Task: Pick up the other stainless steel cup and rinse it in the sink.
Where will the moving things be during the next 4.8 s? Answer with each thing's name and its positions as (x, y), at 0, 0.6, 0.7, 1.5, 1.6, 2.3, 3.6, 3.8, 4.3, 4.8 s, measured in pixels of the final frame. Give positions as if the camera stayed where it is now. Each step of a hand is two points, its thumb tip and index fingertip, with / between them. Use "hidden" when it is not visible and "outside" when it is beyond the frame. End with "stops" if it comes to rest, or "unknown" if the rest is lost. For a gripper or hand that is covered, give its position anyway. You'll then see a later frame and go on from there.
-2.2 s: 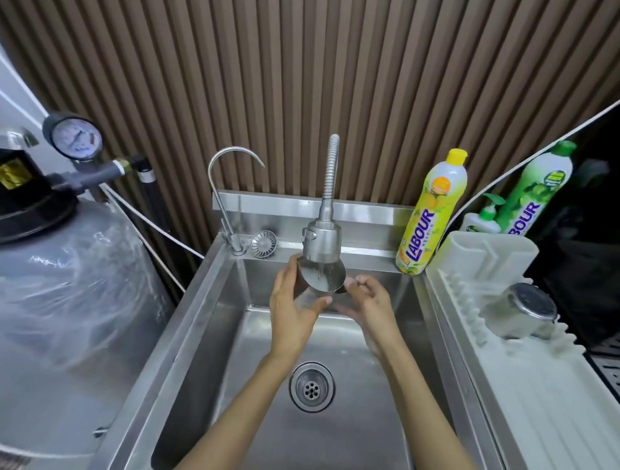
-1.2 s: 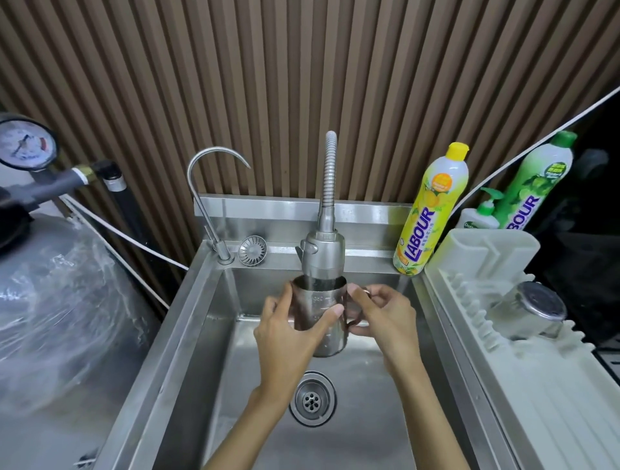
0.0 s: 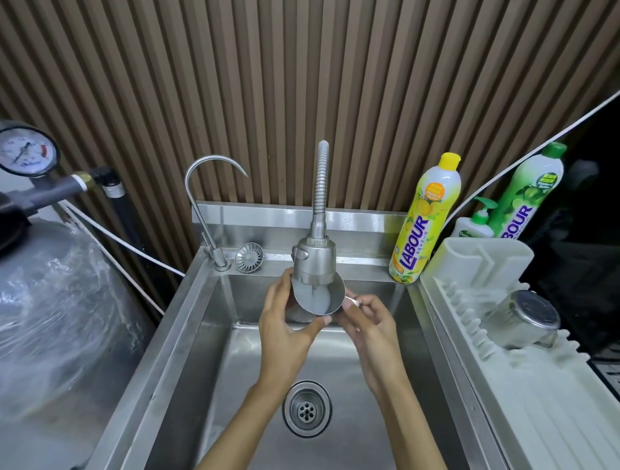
stainless steel cup with handle: (316, 299) (320, 296) (314, 296) (312, 295) (304, 299) (308, 295) (323, 293) (308, 292) (330, 313) (299, 308)
left hand: (338, 316)/(304, 263) (343, 316)/(314, 276) (339, 313)/(303, 262) (334, 310)/(300, 260) (334, 305)/(291, 261) (334, 306)/(301, 254) (343, 308)/(319, 273) (330, 309)/(300, 256) (340, 320)/(321, 298) (332, 303)/(289, 272)
right hand: (342, 300)/(352, 307) (345, 294)/(354, 300) (341, 295)/(352, 303) (339, 296)/(345, 304) (335, 296)/(336, 304) (333, 295)/(339, 304) (351, 286)/(351, 288) (330, 293)/(336, 303) (344, 291)/(356, 301) (328, 295)/(331, 305)

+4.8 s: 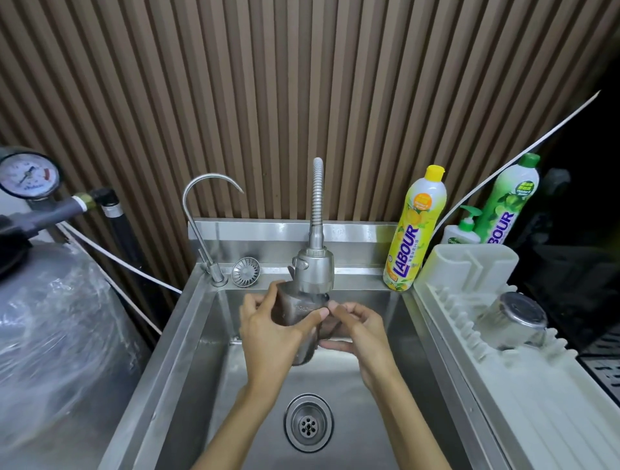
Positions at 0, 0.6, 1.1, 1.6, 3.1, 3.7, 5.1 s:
stainless steel cup with handle: (299, 318) (303, 303) (320, 318) (347, 285) (325, 328) (309, 335) (303, 323)
left hand: (332, 311)/(289, 283) (328, 315)/(301, 266) (332, 327)/(310, 306) (314, 329)/(317, 324) (340, 339)/(315, 313) (331, 332)/(287, 297) (333, 330)/(297, 284)
right hand: (327, 303)/(331, 314) (327, 304)/(336, 311) (337, 307)/(348, 313) (336, 300)/(327, 290) (343, 305)/(354, 317) (339, 307)/(341, 321) (335, 310)/(336, 322)

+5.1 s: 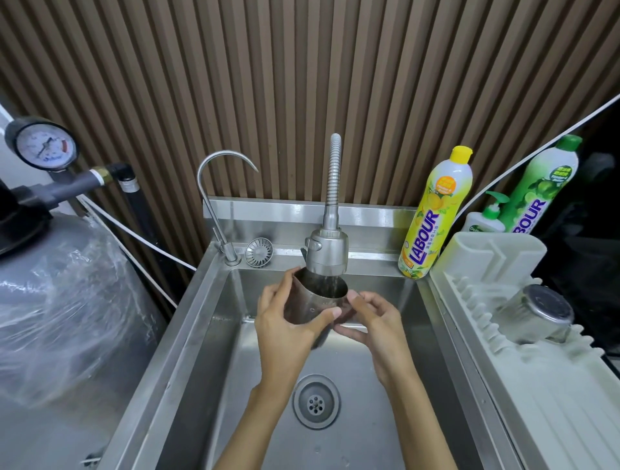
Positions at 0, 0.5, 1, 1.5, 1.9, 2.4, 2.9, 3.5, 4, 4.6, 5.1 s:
stainless steel cup with handle: (314, 305) (328, 286) (337, 316) (320, 291) (343, 301) (317, 306) (329, 286) (329, 289) (323, 310) (319, 292) (347, 295)
left hand: (345, 313)/(309, 265) (345, 309)/(312, 258) (354, 311)/(330, 297) (347, 302)/(310, 249) (354, 320)/(337, 293) (351, 300)/(311, 267) (349, 305)/(320, 256) (350, 312)/(326, 270) (352, 300)/(318, 279) (350, 303)/(307, 252) (352, 312)/(341, 285)
right hand: (347, 293)/(348, 306) (356, 286)/(366, 291) (359, 285)/(370, 298) (346, 288)/(347, 300) (364, 286)/(371, 288) (347, 287)/(346, 302) (355, 283)/(363, 292) (356, 282)/(366, 289) (352, 273)/(358, 295) (343, 295)/(348, 303) (359, 282)/(364, 283)

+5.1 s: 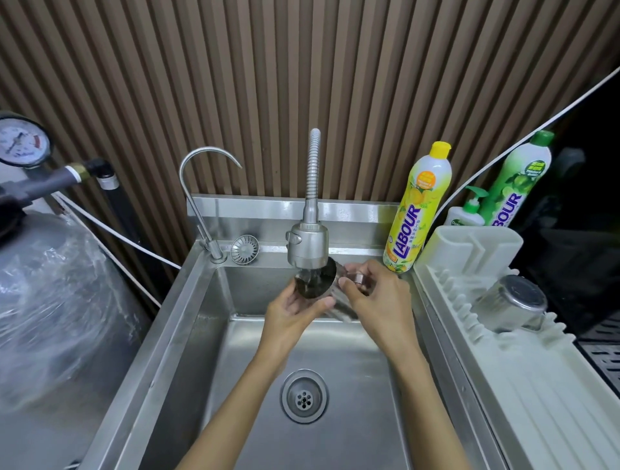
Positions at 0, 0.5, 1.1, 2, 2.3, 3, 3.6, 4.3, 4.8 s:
stainless steel cup with handle: (329, 288) (303, 282) (315, 280) (306, 306) (303, 293) (306, 279) (331, 291) (310, 282) (296, 286)
left hand: (335, 305)/(324, 279) (317, 295)/(295, 248) (286, 309)/(290, 310) (322, 328)/(301, 297) (320, 315)/(299, 273) (319, 294)/(292, 244) (332, 300)/(324, 274) (322, 303)/(287, 257) (324, 305)/(293, 254)
right hand: (341, 275)/(345, 275) (324, 284)/(333, 294) (308, 307)/(298, 286) (331, 306)/(341, 310) (331, 292)/(339, 301) (331, 276)/(335, 283) (342, 263)/(356, 279) (336, 282)/(345, 285) (325, 293)/(334, 301)

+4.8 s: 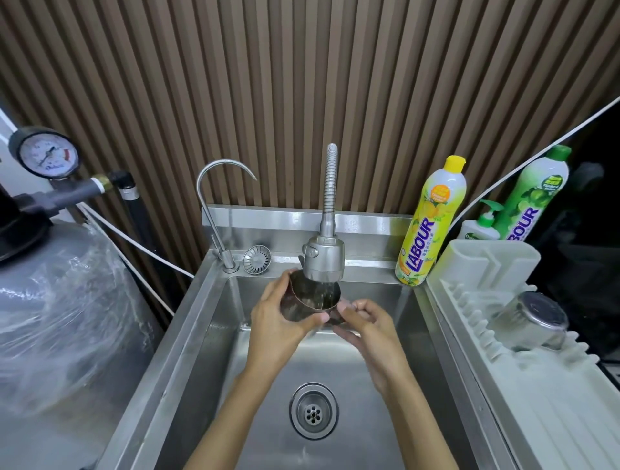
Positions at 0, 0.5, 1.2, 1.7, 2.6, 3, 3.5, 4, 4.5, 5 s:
stainless steel cup with handle: (310, 298) (336, 330) (325, 297) (316, 318) (324, 302) (327, 338) (323, 297) (340, 326) (316, 298) (337, 294)
left hand: (338, 319)/(307, 267) (345, 324)/(331, 306) (332, 327)/(312, 271) (333, 324)/(319, 284) (347, 320)/(317, 271) (346, 325)/(322, 309) (335, 321)/(312, 266) (351, 328)/(335, 309) (343, 316)/(307, 264) (346, 319)/(330, 288)
right hand: (339, 306)/(348, 315) (346, 303)/(363, 315) (346, 303)/(357, 312) (345, 306)/(353, 319) (353, 302)/(357, 309) (351, 308)/(355, 319) (345, 305)/(354, 311) (354, 297)/(365, 309) (341, 301)/(344, 311) (355, 287)/(356, 284)

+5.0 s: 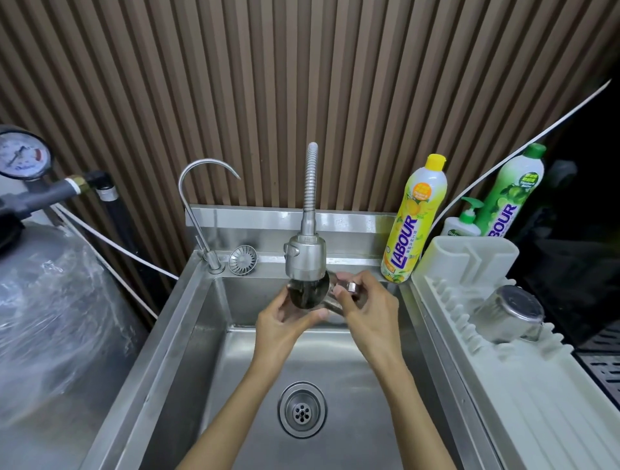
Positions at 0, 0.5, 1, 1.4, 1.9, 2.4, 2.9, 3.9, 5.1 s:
stainless steel cup with handle: (321, 293) (292, 311) (329, 293) (326, 279) (313, 302) (308, 329) (304, 299) (305, 328) (309, 292)
left hand: (329, 317)/(314, 287) (325, 308)/(291, 273) (307, 333)/(317, 318) (308, 326)/(312, 335) (333, 324)/(313, 301) (329, 326)/(297, 300) (328, 318)/(284, 265) (330, 322)/(293, 293) (332, 311)/(300, 268)
right hand: (338, 285)/(339, 282) (323, 299)/(324, 311) (326, 292)/(321, 283) (318, 302)/(309, 292) (334, 310)/(348, 316) (333, 305)/(340, 315) (330, 299)/(337, 309) (332, 301)/(337, 314) (334, 294)/(343, 301)

